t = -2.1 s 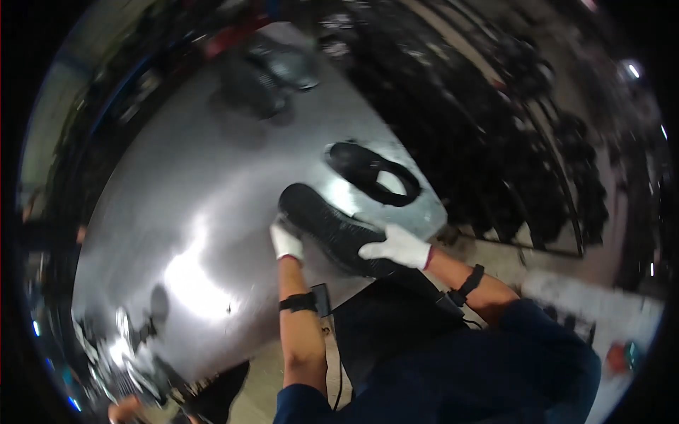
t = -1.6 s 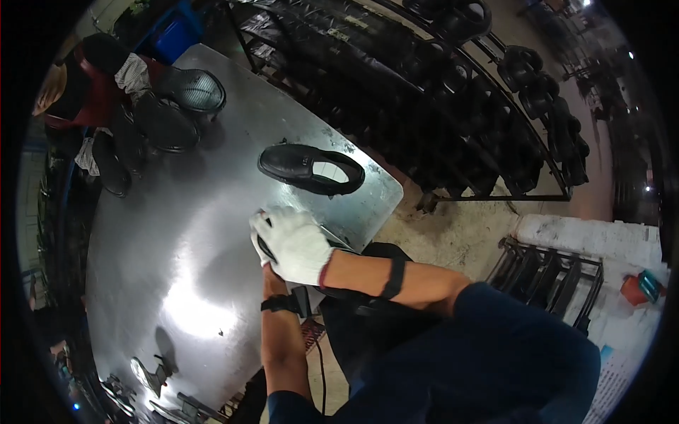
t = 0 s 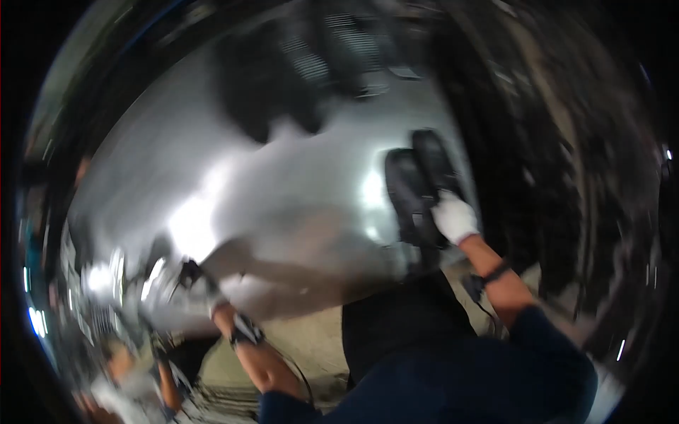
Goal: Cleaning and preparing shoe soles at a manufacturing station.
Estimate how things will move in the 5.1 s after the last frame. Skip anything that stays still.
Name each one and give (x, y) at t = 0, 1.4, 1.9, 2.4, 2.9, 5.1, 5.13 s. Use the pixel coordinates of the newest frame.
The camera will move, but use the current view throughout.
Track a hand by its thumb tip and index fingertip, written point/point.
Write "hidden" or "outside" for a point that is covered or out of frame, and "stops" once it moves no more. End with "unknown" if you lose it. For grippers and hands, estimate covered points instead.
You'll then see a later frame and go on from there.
black loafer: (353, 48) (385, 40) (400, 237) (437, 306) (452, 206) stops
black loafer: (299, 74) (299, 74) (299, 74) (299, 74) (299, 74) (488, 314) (495, 307)
silver metal shoe last: (173, 284) (136, 286) (136, 286) (136, 286) (136, 286) hidden hidden
silver metal shoe last: hidden hidden hidden (425, 261) (412, 269) (128, 266) (128, 266)
left hand: (200, 248)/(183, 253) (359, 206)/(348, 188) (367, 181)/(372, 179) (400, 248)/(397, 231) (369, 194)/(378, 188) (392, 247)/(380, 226) (380, 226)/(366, 207)
right hand: (442, 206)/(448, 200) (403, 52)/(393, 56) (421, 276)/(422, 248) (421, 315)/(440, 298) (458, 263)/(476, 242) (480, 339)/(492, 336) (493, 327)/(512, 324)

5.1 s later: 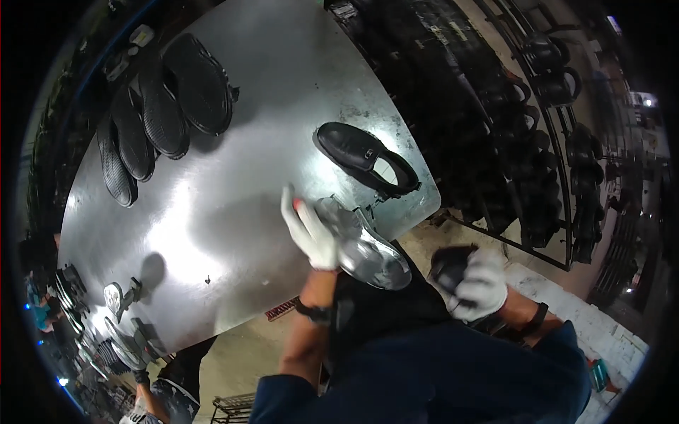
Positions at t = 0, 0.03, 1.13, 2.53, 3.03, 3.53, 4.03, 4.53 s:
black loafer: (366, 159) (366, 159) (360, 108) hidden hidden hidden hidden hidden
black loafer: (454, 270) (457, 262) (334, 140) hidden hidden hidden hidden hidden
black loafer: (198, 85) (198, 85) (198, 85) (187, 96) (295, 148) (350, 221) (395, 281) (367, 164)
silver metal shoe last: (363, 246) (362, 249) (146, 285) (115, 302) stops
silver metal shoe last: hidden hidden hidden hidden hidden hidden (344, 266) (352, 243)
left hand: (315, 218)/(297, 201) (303, 201)/(287, 186) (144, 296)/(142, 279) (185, 150)/(205, 126) (276, 184)/(277, 174) (316, 177)/(310, 181) (344, 239)/(331, 221) (299, 178)/(299, 169)
right hand: (446, 300)/(455, 295) (455, 284)/(473, 277) (352, 154)/(374, 128) (383, 122)/(378, 136) (334, 164)/(328, 155) (361, 252)/(377, 196) (400, 299)/(407, 284) (408, 218)/(422, 190)

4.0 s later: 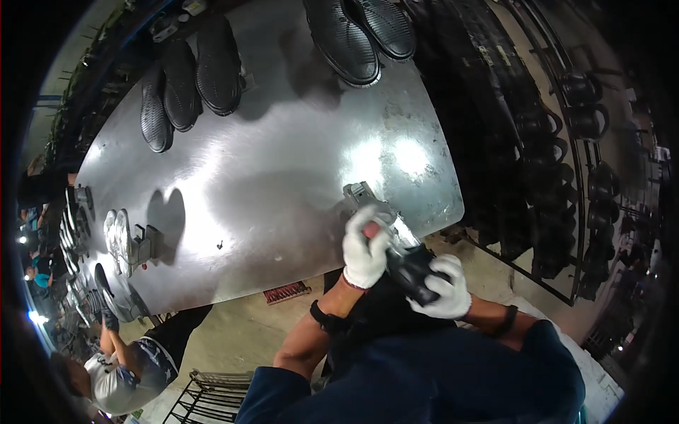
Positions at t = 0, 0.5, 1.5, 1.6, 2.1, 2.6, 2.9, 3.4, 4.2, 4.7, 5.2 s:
black loafer: (416, 273) (410, 161) (410, 161) (410, 161) (410, 161) (410, 161) (410, 161) (410, 161) (402, 126) hidden hidden
black loafer: (217, 65) (217, 65) (217, 70) (225, 67) (343, 195) (344, 198) (443, 284) (378, 168) (374, 150) hidden hidden
silver metal shoe last: (390, 228) (385, 228) (119, 262) (119, 262) (119, 262) (119, 262) hidden hidden hidden hidden hidden
silver metal shoe last: hidden hidden hidden hidden hidden hidden (425, 240) (385, 230) (114, 244) stops
left hand: (374, 227)/(367, 205) (339, 165)/(340, 157) (231, 88)/(239, 85) (238, 82)/(245, 80) (296, 160)/(298, 151) (343, 161)/(341, 156) (378, 235)/(375, 219) (346, 192)/(340, 178) (179, 230)/(184, 218) (278, 198)/(284, 195) (192, 129)/(207, 116)
right hand: (413, 297)/(425, 280) (435, 221)/(452, 198) (380, 189)/(379, 175) (378, 187)/(376, 174) (370, 222)/(365, 184) (354, 216)/(359, 174) (435, 311)/(443, 302) (419, 221)/(434, 190) (400, 163)/(407, 164) (479, 97)/(483, 100) (419, 154)/(416, 172)

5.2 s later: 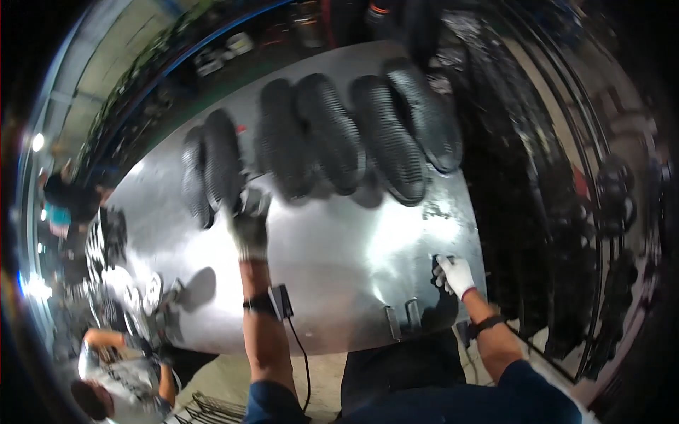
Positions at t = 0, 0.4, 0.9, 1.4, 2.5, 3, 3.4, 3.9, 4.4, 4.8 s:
black loafer: (223, 161) (218, 171) (374, 292) (364, 289) (421, 251) stops
black loafer: (196, 178) (196, 178) (196, 178) (196, 178) (196, 178) (196, 178) (195, 192) (371, 299) (368, 293) (451, 383)
silver metal shoe last: hidden hidden hidden hidden (342, 316) (160, 320) stops
left hand: (222, 210)/(237, 196) (221, 195)/(226, 189) (316, 257)/(324, 247) (351, 247)/(367, 247) (336, 290)/(346, 274) (223, 260)/(204, 256) (200, 207)/(212, 199) (314, 257)/(326, 248) (336, 257)/(345, 258) (380, 330)/(375, 316)
right hand: (442, 249)/(437, 266) (415, 253)/(413, 265) (406, 316)/(407, 291) (368, 317)/(373, 280) (374, 303)/(369, 279) (401, 286)/(405, 267) (386, 286)/(392, 262) (389, 331)/(385, 291) (353, 335)/(368, 293) (444, 398)/(455, 392)

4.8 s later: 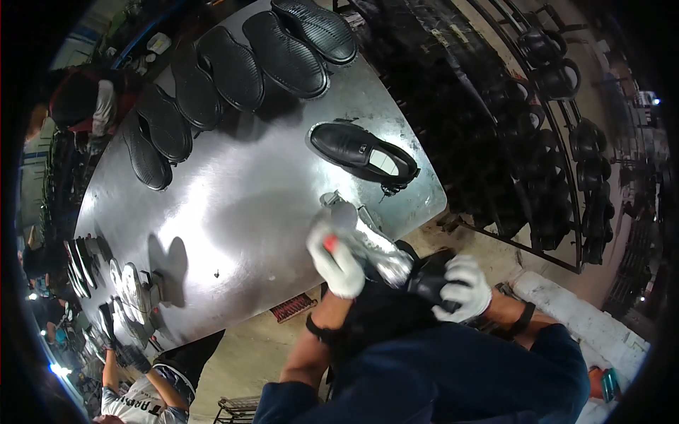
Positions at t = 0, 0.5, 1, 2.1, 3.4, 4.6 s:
black loafer: (363, 155) (363, 155) (368, 131) (384, 40) hidden hidden
black loafer: (433, 280) (341, 174) (345, 168) (375, 42) hidden hidden
black loafer: (316, 29) (316, 29) (316, 29) (316, 29) (324, 202) (383, 147)
silver metal shoe last: (373, 246) (351, 239) (265, 229) hidden (144, 285) (144, 285)
left hand: (332, 231)/(323, 215) (325, 197)/(329, 194) (253, 234)/(263, 219) (273, 200)/(246, 186) (311, 172)/(316, 172) (247, 218)/(262, 200)
right hand: (434, 303)/(442, 291) (393, 221)/(404, 183) (372, 168)/(383, 161) (388, 40)/(394, 43) (326, 227)/(325, 177) (303, 184)/(306, 162)

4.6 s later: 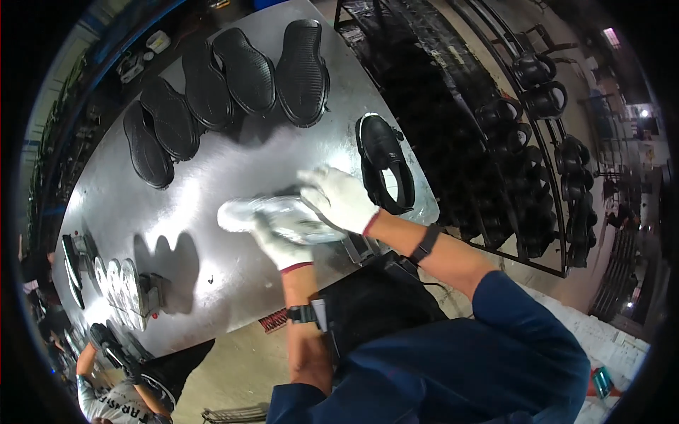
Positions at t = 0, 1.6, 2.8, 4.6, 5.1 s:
black loafer: (302, 72) (434, 280) (352, 167) hidden hidden
black loafer: (245, 71) (245, 71) (245, 71) (245, 71) (307, 131)
silver metal shoe last: hidden (388, 252) (374, 258) (170, 279) (170, 279)
left hand: (251, 221)/(264, 205) (358, 251)/(347, 230) (341, 226)/(335, 213) (268, 233)/(275, 231) (302, 182)/(286, 175)
right hand: (313, 190)/(315, 169) (438, 312)/(439, 304) (378, 208)/(394, 181) (315, 83)/(311, 86) (330, 139)/(327, 136)

